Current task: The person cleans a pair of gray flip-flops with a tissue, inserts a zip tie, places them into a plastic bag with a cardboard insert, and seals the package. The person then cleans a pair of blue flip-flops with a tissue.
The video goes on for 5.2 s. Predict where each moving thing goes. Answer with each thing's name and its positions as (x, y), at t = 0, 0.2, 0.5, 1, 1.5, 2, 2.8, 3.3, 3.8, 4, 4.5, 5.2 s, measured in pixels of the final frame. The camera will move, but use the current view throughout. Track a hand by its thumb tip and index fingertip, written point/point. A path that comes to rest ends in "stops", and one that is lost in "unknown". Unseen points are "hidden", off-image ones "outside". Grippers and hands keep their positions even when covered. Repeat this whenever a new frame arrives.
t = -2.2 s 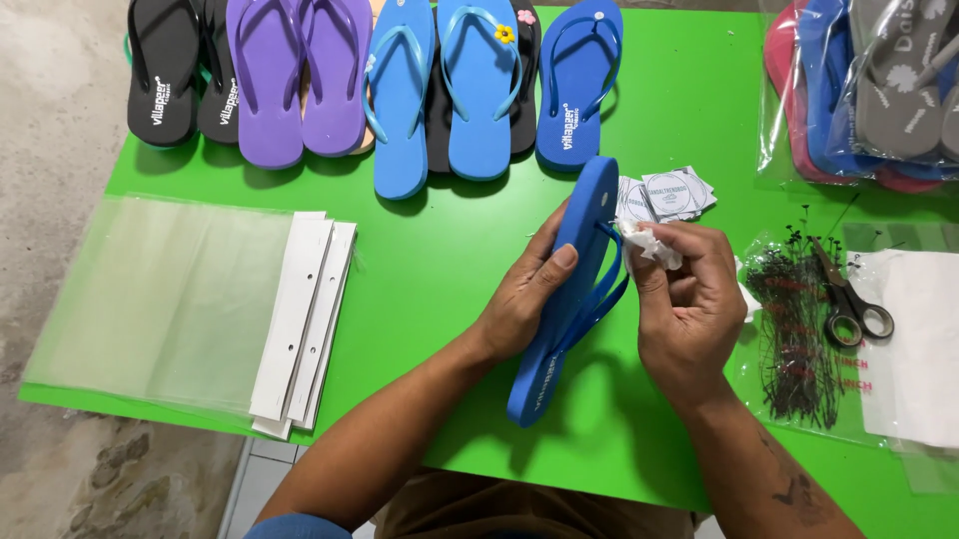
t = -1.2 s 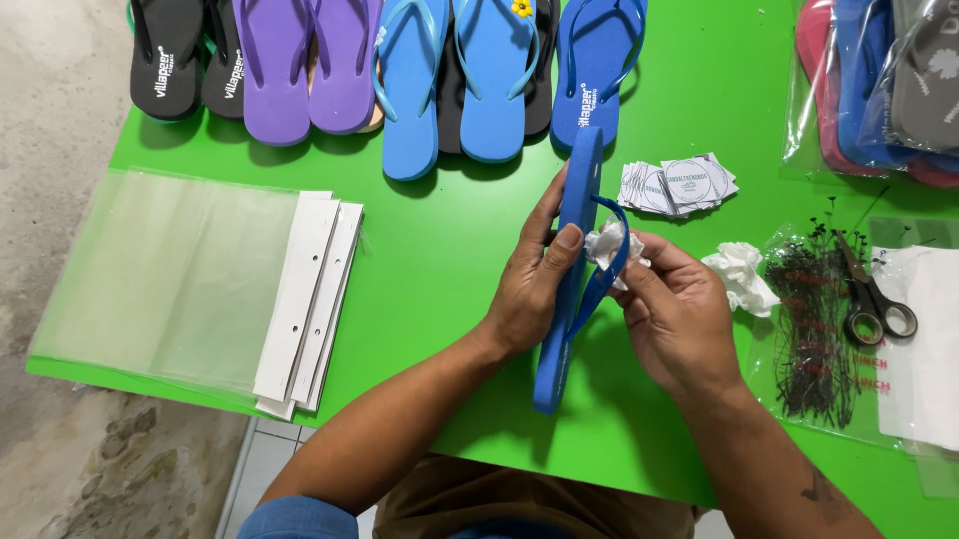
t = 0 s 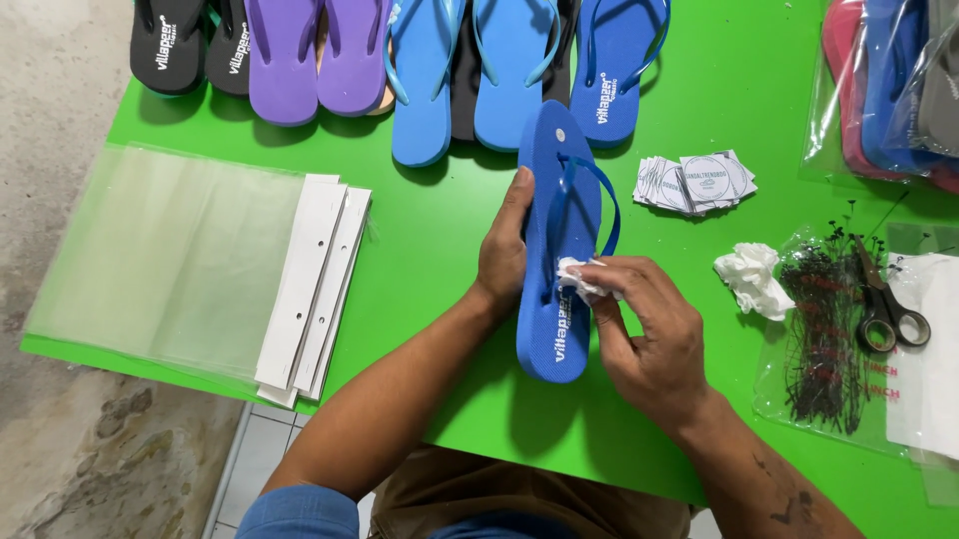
dark blue flip-flop: (559, 241) (559, 237) (584, 257) (587, 265) (589, 267) (588, 264) (592, 270) (579, 249) (579, 245) (579, 241) (601, 268) (587, 240)
crumpled white tissue: (581, 279) (643, 247) (688, 183) (632, 151) (662, 134) (642, 149) (607, 177) (650, 145) (632, 162) (693, 155) (654, 212) (641, 216)
left hand: (536, 183)/(567, 155) (554, 177)/(572, 170) (601, 221)/(606, 199) (605, 230)/(609, 209) (591, 216)/(606, 203) (584, 214)/(602, 200) (640, 258)/(635, 184) (550, 178)/(611, 188) (548, 154)/(614, 202) (538, 155)/(607, 204) (575, 188)/(646, 231) (555, 177)/(627, 197)
right hand: (594, 287)/(578, 270) (649, 266)/(632, 251) (652, 190)/(669, 167) (615, 168)/(628, 139) (646, 143)/(661, 129) (627, 160)/(638, 153) (599, 187)/(604, 171) (638, 160)/(650, 141) (623, 169)/(637, 157) (680, 161)/(706, 153) (653, 221)/(664, 209) (632, 219)/(641, 211)

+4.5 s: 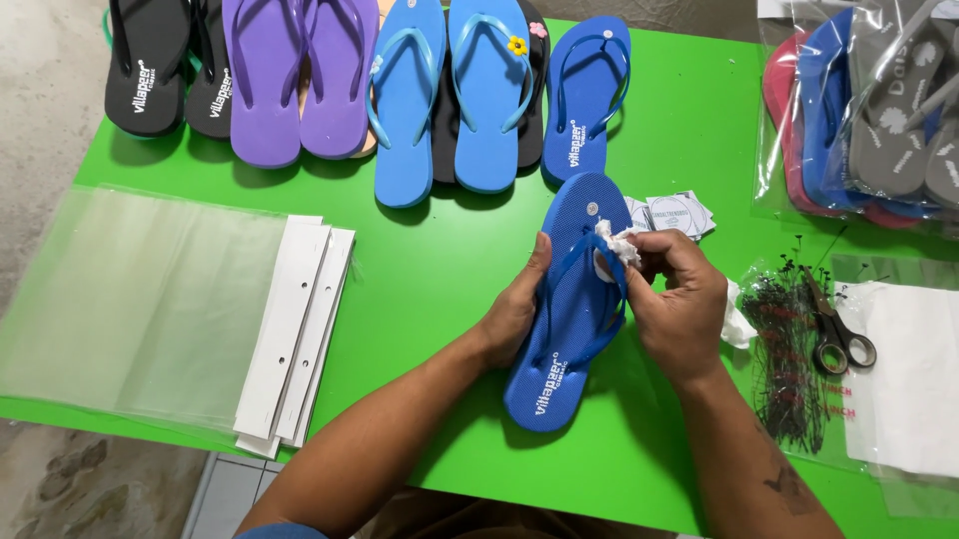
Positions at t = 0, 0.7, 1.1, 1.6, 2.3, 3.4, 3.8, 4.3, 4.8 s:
dark blue flip-flop: (569, 301) (556, 275) (556, 270) (555, 267) (563, 262) (577, 248) (570, 240) (576, 241) (598, 254)
crumpled white tissue: (616, 247) (604, 251) (586, 263) (611, 246) (578, 269) (643, 235) (598, 255) (591, 270) (660, 227)
left hand: (542, 227)/(609, 266) (524, 217)/(591, 234) (523, 215)/(585, 231) (517, 207)/(580, 256) (542, 222)/(604, 230) (539, 230)/(606, 270) (540, 242)/(596, 253) (542, 236)/(596, 237) (568, 253)/(614, 262)
right hand: (615, 255)/(625, 244) (596, 254)/(604, 246) (598, 268)/(603, 264) (612, 255)/(616, 242) (578, 271)/(581, 264) (639, 232)/(649, 227) (598, 256)/(610, 254) (588, 279)/(595, 264) (640, 226)/(661, 224)

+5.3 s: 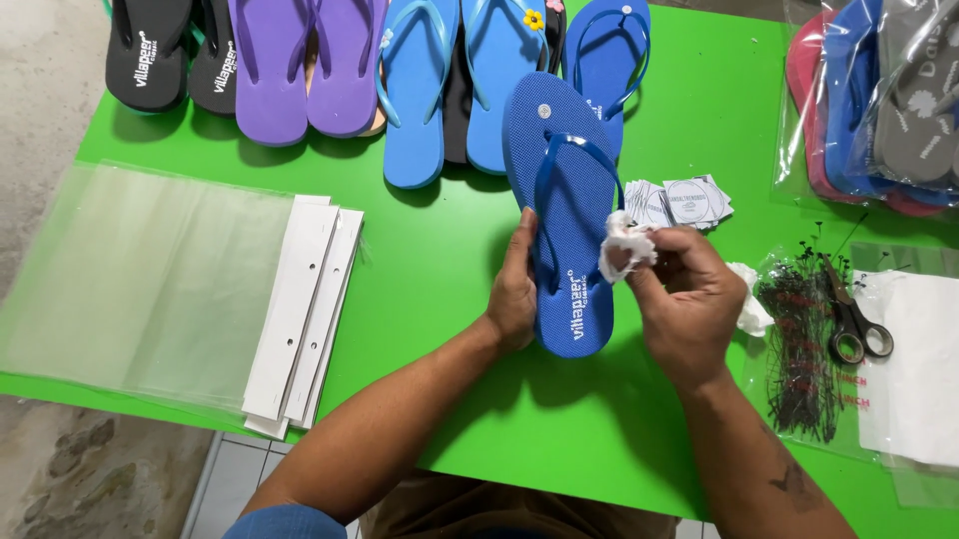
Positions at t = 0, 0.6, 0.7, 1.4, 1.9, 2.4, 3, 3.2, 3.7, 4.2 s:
dark blue flip-flop: (568, 216) (582, 213) (579, 210) (580, 201) (620, 214) (617, 214) (602, 210) (613, 213) (600, 205) (616, 208)
crumpled white tissue: (625, 247) (619, 255) (603, 259) (643, 246) (644, 240) (624, 270) (650, 243) (640, 245) stops
left hand: (539, 218)/(597, 217) (548, 229)/(605, 235) (546, 224)/(600, 227) (581, 251)/(593, 243) (627, 284)/(629, 239) (621, 287)/(624, 231) (580, 249)/(601, 242) (588, 244)/(613, 252) (567, 235)/(589, 242) (591, 249)/(615, 221)
right hand: (619, 251)/(635, 245) (616, 253)/(620, 242) (599, 264)/(604, 252) (645, 250)/(649, 243) (648, 252)/(662, 245) (615, 277)/(637, 267) (644, 242)/(670, 234) (636, 244)/(654, 226) (633, 252)/(645, 241) (629, 256)/(644, 247)

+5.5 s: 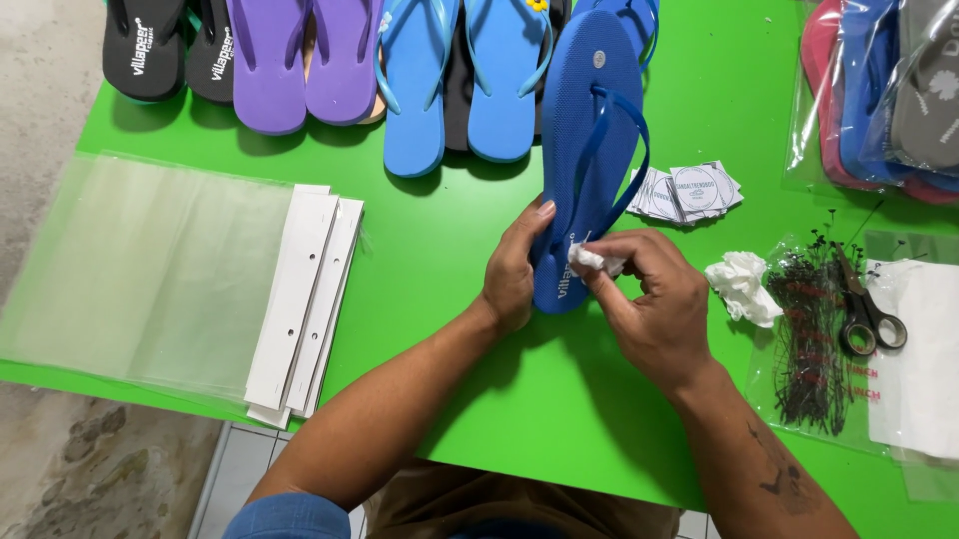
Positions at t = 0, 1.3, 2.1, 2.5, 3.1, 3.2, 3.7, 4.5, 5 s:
dark blue flip-flop: (583, 163) (544, 147) (543, 153) (533, 150) (583, 165) (584, 165) (554, 155) (604, 190) (612, 185)
crumpled white tissue: (595, 259) (606, 245) (596, 263) (620, 244) (627, 233) (686, 211) (613, 254) (675, 221) (628, 264)
left hand: (542, 210)/(564, 188) (539, 196)/(553, 169) (527, 195)/(553, 169) (511, 193)/(542, 171) (569, 206)/(590, 188) (566, 206)/(590, 201) (532, 193)/(559, 185) (584, 215)/(612, 198) (618, 271)/(599, 227)
right hand: (580, 261)/(588, 251) (589, 245)/(605, 231) (580, 261)/(592, 247) (609, 243)/(619, 232) (616, 230)/(634, 222) (666, 204)/(691, 198) (609, 259)/(609, 231) (652, 225)/(660, 198) (610, 264)/(611, 228)

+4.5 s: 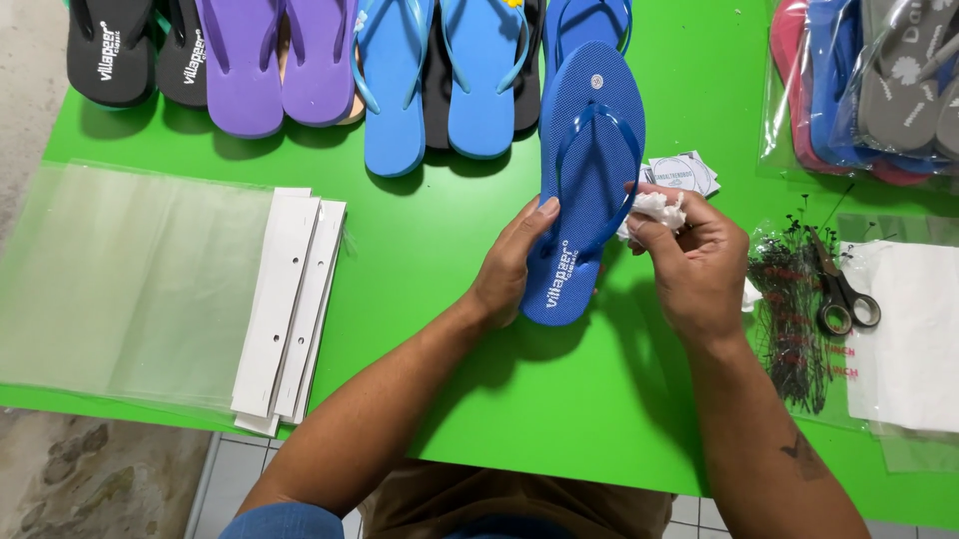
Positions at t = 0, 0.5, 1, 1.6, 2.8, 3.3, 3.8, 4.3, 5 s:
dark blue flip-flop: (583, 184) (591, 179) (586, 187) (565, 198) (611, 245) (625, 274) (621, 267) (570, 200) (461, 153)
crumpled white tissue: (653, 213) (608, 257) (603, 259) (603, 243) (746, 179) (726, 178) (723, 176) (633, 209) (558, 306)
left hand: (563, 210)/(591, 192) (600, 264)/(580, 222) (562, 213)/(577, 218) (556, 219)/(554, 237) (614, 298)/(601, 266) (611, 336)/(625, 279) (611, 319)/(621, 272) (588, 236)/(569, 222) (494, 157)/(484, 174)
right hand: (631, 218)/(638, 190) (591, 257)/(591, 222) (594, 261)/(582, 226) (590, 247)/(600, 227) (731, 172)/(759, 162) (736, 168)/(739, 166) (726, 172)/(736, 173) (628, 206)/(643, 199) (553, 307)/(560, 295)

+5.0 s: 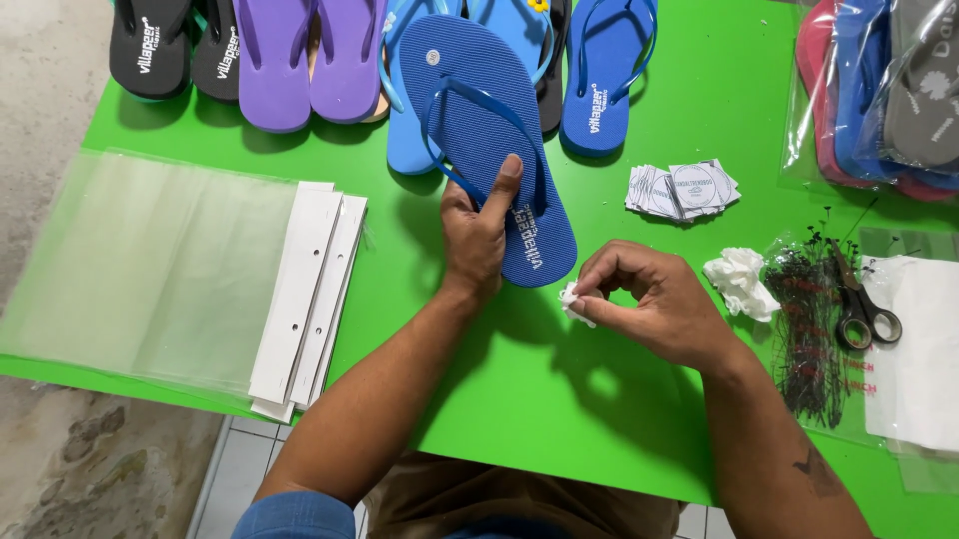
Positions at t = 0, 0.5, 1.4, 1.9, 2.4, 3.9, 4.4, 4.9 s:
dark blue flip-flop: (489, 150) (482, 147) (516, 154) (559, 184) (608, 227) (543, 194) (555, 192) (562, 208)
crumpled white tissue: (577, 302) (577, 256) (574, 284) (556, 258) (684, 153) (633, 184) (678, 159) (705, 176)
left hand: (521, 154)/(509, 170) (511, 155)/(498, 161) (492, 171)/(498, 131) (537, 197)/(538, 144) (623, 287)/(588, 182) (527, 188)/(545, 170) (548, 219)/(552, 175) (533, 193)/(557, 200)
right hand: (572, 304)/(579, 292) (571, 269)/(589, 258) (571, 291)/(574, 272) (551, 259)/(542, 247) (660, 146)/(684, 129) (617, 196)/(628, 169) (657, 149)/(673, 141) (656, 143)/(649, 165)

